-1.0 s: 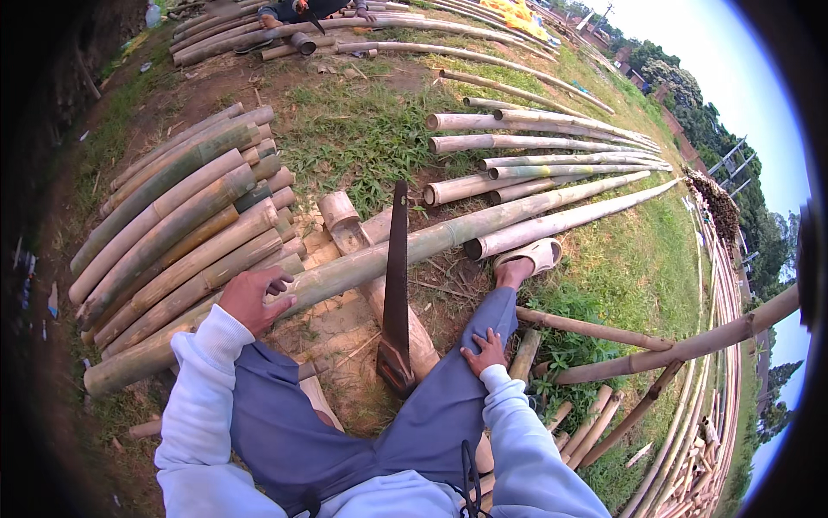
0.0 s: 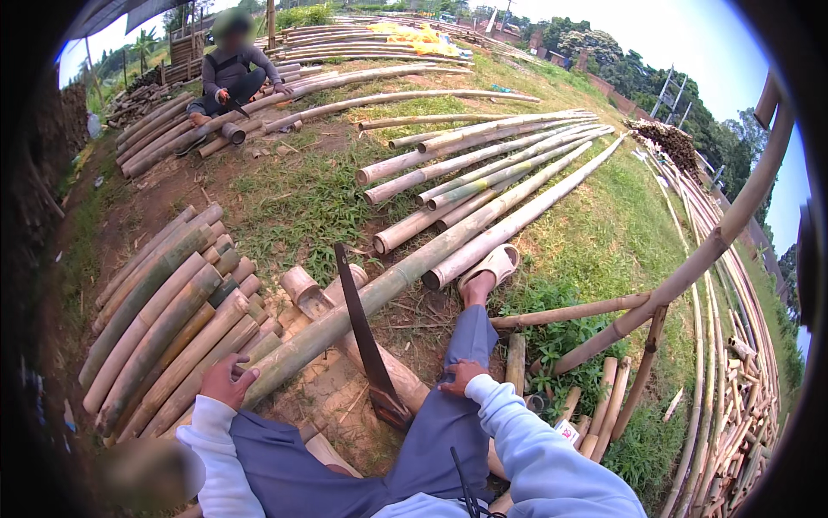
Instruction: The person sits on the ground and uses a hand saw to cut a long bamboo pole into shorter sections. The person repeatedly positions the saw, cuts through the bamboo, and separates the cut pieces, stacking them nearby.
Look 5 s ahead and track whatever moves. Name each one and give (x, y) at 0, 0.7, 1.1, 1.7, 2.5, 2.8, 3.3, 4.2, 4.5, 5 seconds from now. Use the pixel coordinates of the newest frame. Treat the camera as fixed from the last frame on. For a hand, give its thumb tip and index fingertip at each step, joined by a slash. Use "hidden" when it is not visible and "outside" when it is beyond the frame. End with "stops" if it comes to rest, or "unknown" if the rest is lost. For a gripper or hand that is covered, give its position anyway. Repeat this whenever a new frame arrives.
left hand: (253, 372)/(243, 360) (244, 376)/(235, 365) (247, 378)/(238, 365) (248, 380)/(238, 367) (247, 377)/(235, 366) (246, 378)/(235, 366) (247, 377)/(235, 365) (336, 420)/(331, 392) (335, 413)/(325, 386) (319, 417)/(311, 387)
right hand: (437, 386)/(446, 365) (436, 347)/(446, 320) (491, 298)/(508, 272) (621, 181)/(630, 176) (622, 200)/(647, 189) (621, 203)/(645, 190) (617, 195)/(640, 184) (544, 281)/(585, 241) (540, 123)/(586, 111) (582, 148)/(619, 143)

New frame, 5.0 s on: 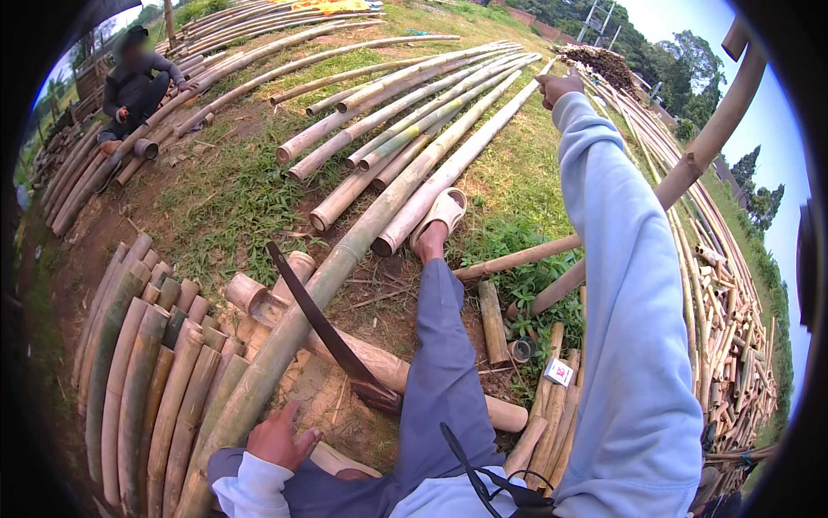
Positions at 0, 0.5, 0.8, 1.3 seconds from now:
left hand: (314, 434)/(296, 404) (338, 435)/(325, 396) (493, 427)/(490, 381) (506, 445)/(502, 414)
right hand: (532, 78)/(572, 70) (497, 224)/(501, 193) (535, 325)/(546, 304) (541, 325)/(551, 300)

